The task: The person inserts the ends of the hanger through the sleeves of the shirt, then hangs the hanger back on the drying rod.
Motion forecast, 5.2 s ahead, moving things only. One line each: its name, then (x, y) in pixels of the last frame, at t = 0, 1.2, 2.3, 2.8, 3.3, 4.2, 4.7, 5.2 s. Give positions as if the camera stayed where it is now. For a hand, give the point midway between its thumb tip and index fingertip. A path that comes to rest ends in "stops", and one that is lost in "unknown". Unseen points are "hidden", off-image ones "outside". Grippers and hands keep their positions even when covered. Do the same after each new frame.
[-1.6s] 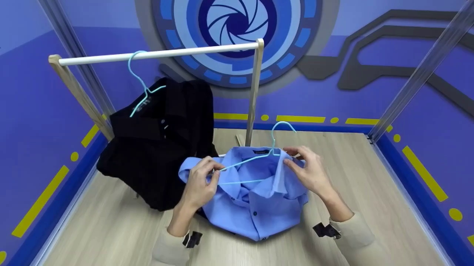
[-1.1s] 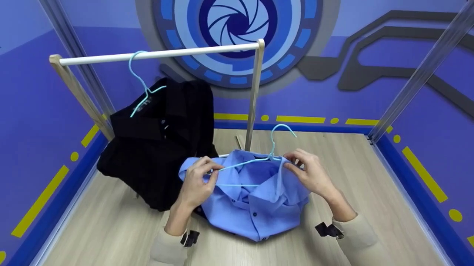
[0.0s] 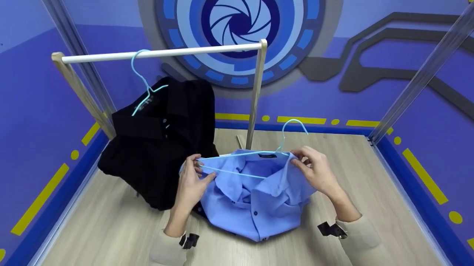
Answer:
light blue button-up shirt: (254, 198) (254, 198) (252, 196) (253, 193) stops
left hand: (211, 167) (221, 179) (211, 168) (205, 162) (202, 159) (199, 155) (203, 156) (218, 164)

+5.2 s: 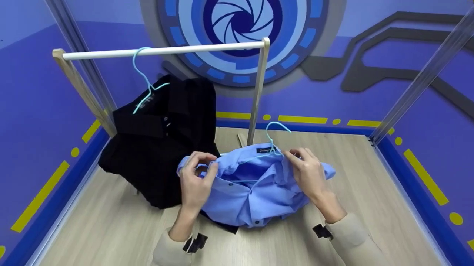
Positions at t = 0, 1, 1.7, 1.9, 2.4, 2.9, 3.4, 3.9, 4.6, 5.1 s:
light blue button-up shirt: (253, 188) (255, 188) (254, 189) (254, 189) (254, 190) (252, 193) (250, 194) (248, 190) (244, 186) (240, 183)
turquoise wire hanger: (273, 151) (277, 148) (276, 149) (276, 149) (271, 151) (268, 154) (261, 151) (247, 144) (232, 138) (223, 135)
left hand: (220, 163) (227, 165) (230, 167) (231, 168) (236, 168) (230, 178) (223, 176) (212, 173) (201, 172) (193, 171)
right hand: (289, 157) (293, 155) (294, 155) (294, 154) (289, 155) (286, 158) (288, 156) (301, 152) (304, 153) (298, 170)

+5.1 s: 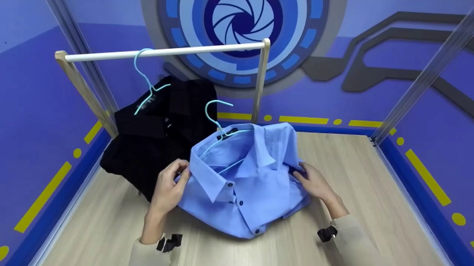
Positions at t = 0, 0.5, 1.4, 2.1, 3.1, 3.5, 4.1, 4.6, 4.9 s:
light blue button-up shirt: (241, 183) (235, 178) (222, 173) (217, 168) (210, 159) (209, 154) (213, 148) stops
turquoise wire hanger: (224, 135) (213, 132) (187, 124) (175, 119) (159, 107) (157, 100) (168, 88) (174, 85) (179, 86)
left hand: (194, 172) (183, 171) (162, 171) (153, 169) (139, 161) (140, 157) (150, 141) (155, 134) (159, 132)
right hand: (299, 170) (300, 172) (284, 177) (282, 179) (275, 184) (274, 187) (271, 187) (268, 189) (268, 190)

